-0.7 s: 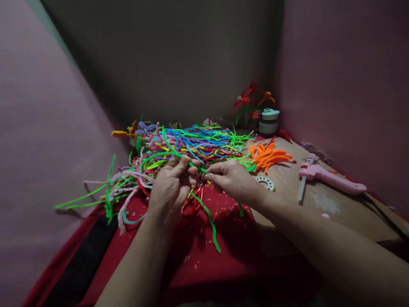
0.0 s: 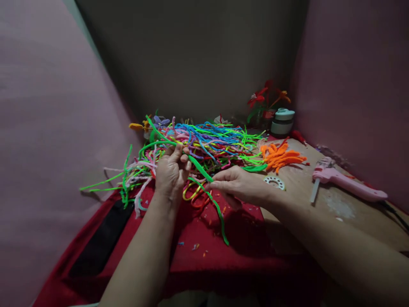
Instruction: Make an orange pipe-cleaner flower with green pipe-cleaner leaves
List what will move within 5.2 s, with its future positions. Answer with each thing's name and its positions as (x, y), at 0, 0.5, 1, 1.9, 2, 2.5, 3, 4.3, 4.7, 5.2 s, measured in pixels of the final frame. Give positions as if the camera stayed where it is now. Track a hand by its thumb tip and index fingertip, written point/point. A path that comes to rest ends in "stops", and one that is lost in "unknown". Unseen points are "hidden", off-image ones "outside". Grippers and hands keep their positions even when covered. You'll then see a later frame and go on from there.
green pipe-cleaner bunch (leaf): (190, 159) (217, 162) (222, 164) (221, 163) (221, 163) (218, 162) (222, 159) (221, 167) (219, 170) (217, 173)
left hand: (185, 142)/(182, 148) (219, 156)/(214, 162) (222, 161)/(216, 166) (213, 157)/(202, 141) (212, 155)/(199, 141) (195, 145)/(195, 149) (201, 153)/(197, 154) (215, 166)/(223, 167) (218, 170)/(216, 175) (215, 172)/(207, 177)
right hand: (210, 186)/(216, 198) (218, 165)/(218, 171) (221, 169)/(223, 174) (224, 169)/(222, 171) (224, 169)/(223, 171) (223, 168)/(222, 171) (226, 162)/(224, 165) (225, 172)/(224, 172) (221, 173)/(222, 176) (223, 176)/(223, 183)

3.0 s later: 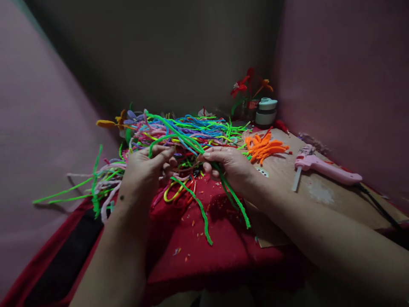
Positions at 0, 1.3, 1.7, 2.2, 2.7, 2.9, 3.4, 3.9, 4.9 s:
green pipe-cleaner bunch (leaf): (201, 153) (198, 162) (196, 166) (193, 170) (189, 161) (189, 162) (190, 161) (190, 164) (192, 166)
left hand: (175, 149)/(172, 150) (191, 163)/(201, 163) (194, 167)/(193, 172) (191, 169)/(182, 176) (192, 165)/(191, 161) (192, 165)/(189, 171) (191, 162)/(187, 167) (187, 161)/(185, 169) (193, 166)/(187, 173)
right hand: (205, 157)/(202, 160) (203, 168)/(201, 168) (199, 169)/(200, 173) (199, 173)/(202, 181) (196, 161)/(201, 170) (194, 168)/(198, 177) (194, 168)/(195, 176) (188, 172)/(205, 184) (194, 172)/(197, 180)

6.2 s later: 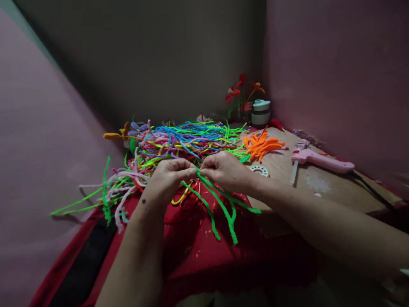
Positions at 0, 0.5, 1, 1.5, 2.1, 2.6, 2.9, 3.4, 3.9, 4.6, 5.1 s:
green pipe-cleaner bunch (leaf): (208, 185) (205, 182) (207, 176) (207, 178) (205, 179) (198, 177) (198, 177) (201, 184) (198, 185) (200, 180) (199, 180)
left hand: (198, 172)/(194, 175) (197, 164)/(198, 165) (196, 160)/(197, 160) (196, 165)/(194, 165) (195, 160)/(195, 164) (192, 161)/(180, 173) (194, 162)/(183, 174) (196, 167)/(196, 174) (193, 166)/(186, 177) stops
right hand: (201, 172)/(203, 180) (200, 173)/(202, 178) (197, 167)/(199, 171) (199, 176)/(198, 182) (197, 177)/(198, 183) (198, 180)/(198, 180) (200, 179)/(201, 174) (199, 187)/(193, 189) (198, 178)/(190, 183) (198, 184)/(206, 179) (200, 176)/(200, 179)

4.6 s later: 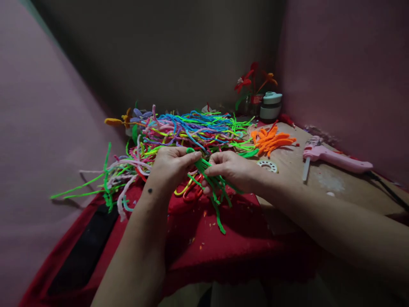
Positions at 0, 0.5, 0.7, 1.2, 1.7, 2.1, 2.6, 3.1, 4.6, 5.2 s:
green pipe-cleaner bunch (leaf): (207, 171) (207, 171) (202, 168) (192, 170) (201, 172) (205, 170) (207, 167) (205, 166) (199, 163) (204, 161)
left hand: (203, 155)/(192, 166) (202, 155)/(191, 166) (200, 155)/(191, 166) (187, 152)/(174, 163) (199, 155)/(184, 165) (203, 153)/(194, 164) (202, 151)/(191, 162) (197, 147)/(190, 151) (193, 144)/(191, 151) (205, 156)/(205, 164)
right hand: (205, 175)/(214, 170) (207, 167)/(208, 170) (208, 164)/(205, 170) (210, 181)/(211, 190) (198, 169)/(213, 183) (202, 176)/(203, 178) (203, 170)/(202, 178) (202, 171)/(204, 178) (198, 171)/(202, 181) (199, 165)/(203, 178)

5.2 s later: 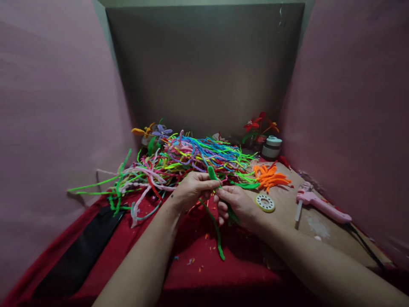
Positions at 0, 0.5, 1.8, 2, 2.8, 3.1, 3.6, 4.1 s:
green pipe-cleaner bunch (leaf): (219, 186) (218, 180) (220, 176) (222, 180) (230, 184) (225, 185) (231, 194) (232, 175)
left hand: (221, 183)/(218, 189) (217, 168)/(209, 177) (205, 162)/(199, 165) (220, 175)/(223, 172) (224, 187)/(224, 194) (224, 187)/(224, 193) (225, 195)/(229, 200) (227, 179)/(228, 182)
right hand: (215, 189)/(215, 201) (219, 187)/(217, 195) (224, 183)/(223, 189) (224, 185)/(225, 190) (238, 167)/(235, 179) (231, 184)/(229, 186) (231, 190)/(231, 193) (233, 183)/(234, 181)

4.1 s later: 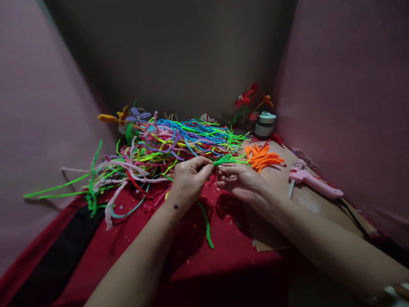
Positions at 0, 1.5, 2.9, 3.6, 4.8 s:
green pipe-cleaner bunch (leaf): (217, 162) (220, 174) (209, 164) (210, 176) (213, 170)
left hand: (212, 167)/(214, 170) (213, 175)/(213, 180) (214, 165)/(213, 165) (211, 167)/(207, 172) (206, 159)/(205, 167)
right hand: (219, 170)/(220, 168) (221, 173)/(222, 176) (212, 177)/(214, 185) (210, 182)/(216, 190) (213, 175)/(214, 181)

